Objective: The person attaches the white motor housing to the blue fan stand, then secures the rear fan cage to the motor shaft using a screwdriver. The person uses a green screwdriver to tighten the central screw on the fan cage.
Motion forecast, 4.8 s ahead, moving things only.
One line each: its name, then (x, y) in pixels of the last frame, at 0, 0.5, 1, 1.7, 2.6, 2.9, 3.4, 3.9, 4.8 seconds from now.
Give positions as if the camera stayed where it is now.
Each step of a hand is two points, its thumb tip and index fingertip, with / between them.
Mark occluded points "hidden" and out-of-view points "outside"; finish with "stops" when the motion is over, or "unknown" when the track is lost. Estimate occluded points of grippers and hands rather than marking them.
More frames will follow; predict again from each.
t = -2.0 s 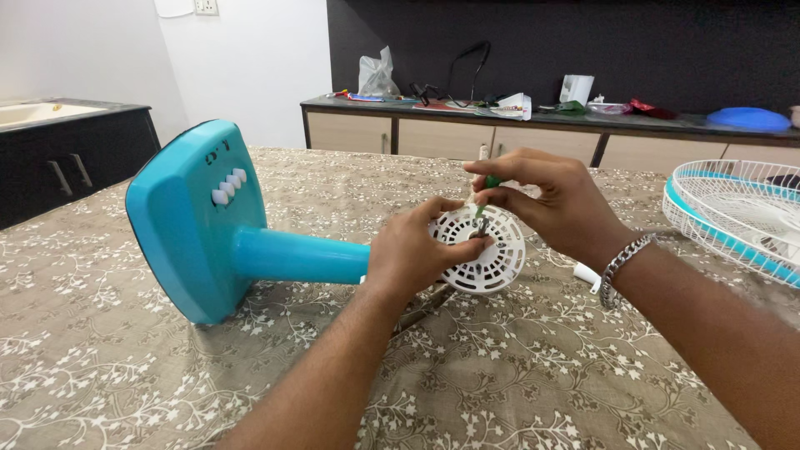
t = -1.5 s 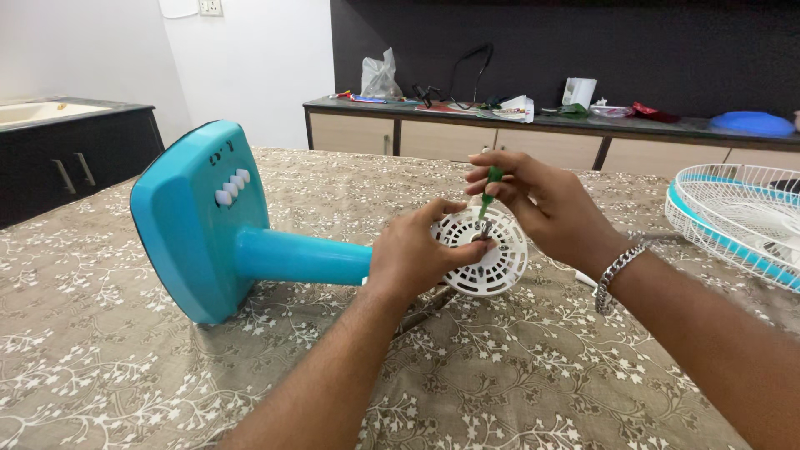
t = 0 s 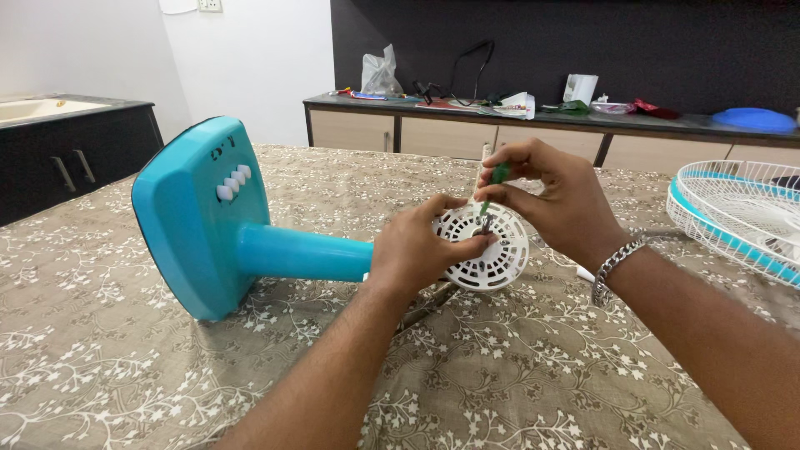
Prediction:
green screwdriver: (494, 188) (488, 192) (490, 185) (486, 187) (472, 190) (477, 184) (468, 191) (581, 152) (684, 287)
right hand: (488, 195)/(490, 165) (488, 203)/(467, 162) (492, 189)/(470, 158) (483, 198)/(475, 172) (453, 199)/(462, 164) (461, 188)/(452, 158) (456, 204)/(463, 177) (569, 133)/(558, 135) (661, 300)/(696, 310)

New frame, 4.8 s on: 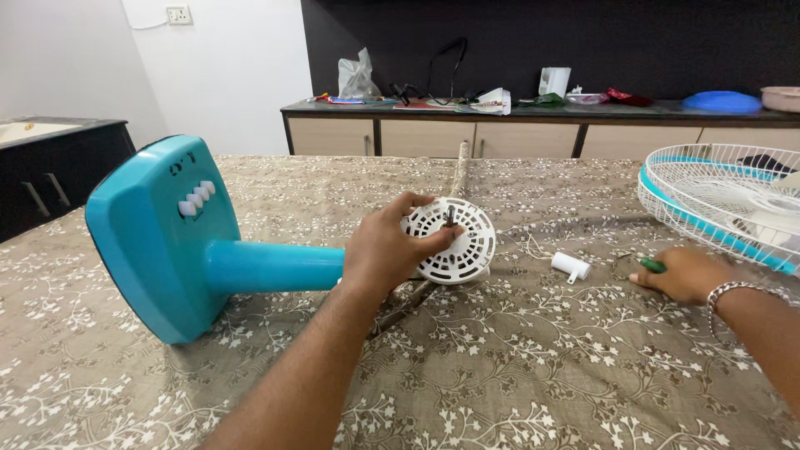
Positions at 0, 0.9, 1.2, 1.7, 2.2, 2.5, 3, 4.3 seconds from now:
green screwdriver: (654, 266) (554, 228) (524, 238) (534, 246) (535, 248) (556, 222) (501, 251) (484, 256)
small metal screw: hidden (523, 235) (490, 246) (495, 240) (499, 235) (502, 231) hidden hidden
left hand: (460, 236)/(426, 203) (459, 236)/(441, 199) (447, 302)/(448, 200) (418, 292)/(456, 202) stops
right hand: (633, 280)/(666, 287) (531, 225)/(526, 244) (500, 242)/(493, 245) (495, 246)/(495, 242) (500, 238)/(498, 238) (521, 217)/(513, 216) (469, 262)/(464, 269) (452, 261)/(460, 271)

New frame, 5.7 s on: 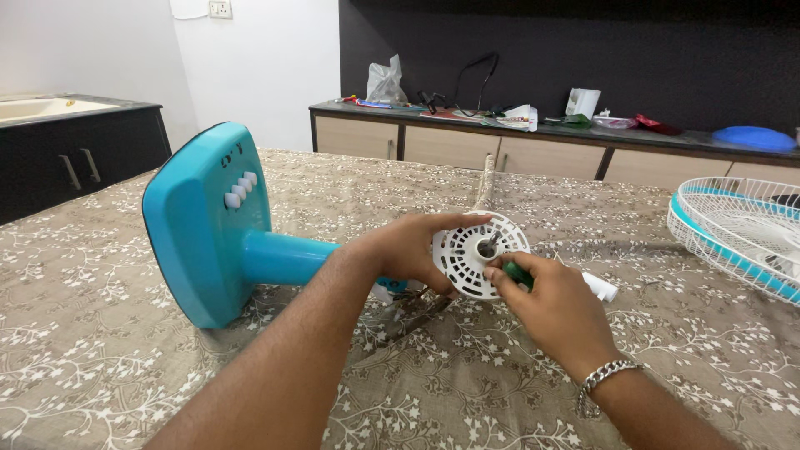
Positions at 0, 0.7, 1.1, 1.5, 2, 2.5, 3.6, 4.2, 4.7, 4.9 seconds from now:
green screwdriver: (519, 274) (518, 284) (515, 288) (516, 281) (563, 224) (543, 247) (498, 254) (498, 256) (502, 252) (502, 250)
right hand: (486, 273)/(494, 275) (485, 281)/(492, 280) (488, 285)/(488, 273) (485, 283)/(500, 279) (579, 199)/(552, 223) (537, 250)/(531, 243) (511, 258)/(494, 232) (509, 257)/(495, 237) (515, 256)/(503, 235) (510, 261)/(501, 242)

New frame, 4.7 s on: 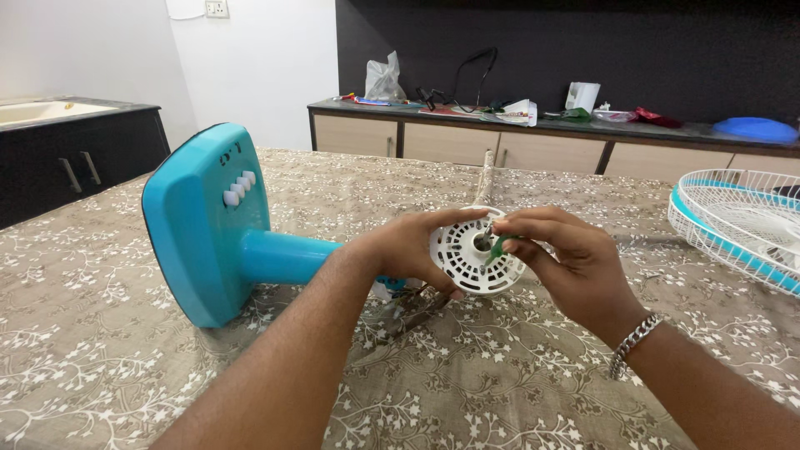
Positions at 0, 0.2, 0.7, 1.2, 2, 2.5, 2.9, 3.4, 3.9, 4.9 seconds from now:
green screwdriver: (499, 247) (498, 246) (506, 242) (511, 235) (508, 218) (505, 216) (528, 211) (512, 206) (506, 204) (498, 210)
left hand: (449, 301)/(487, 208) (448, 302)/(488, 208) (446, 302)/(486, 209) (447, 299)/(485, 208) (462, 303)/(479, 209) (477, 309)/(486, 206) (476, 299)/(473, 207) (479, 293)/(474, 205) stops
right hand: (511, 252)/(499, 230) (506, 257)/(497, 238) (508, 255)/(505, 222) (504, 247)/(516, 214) (505, 230)/(506, 182) (503, 227)/(506, 176) (521, 219)/(531, 168) (513, 213)/(520, 166) (502, 211)/(510, 170) (496, 220)/(498, 180)

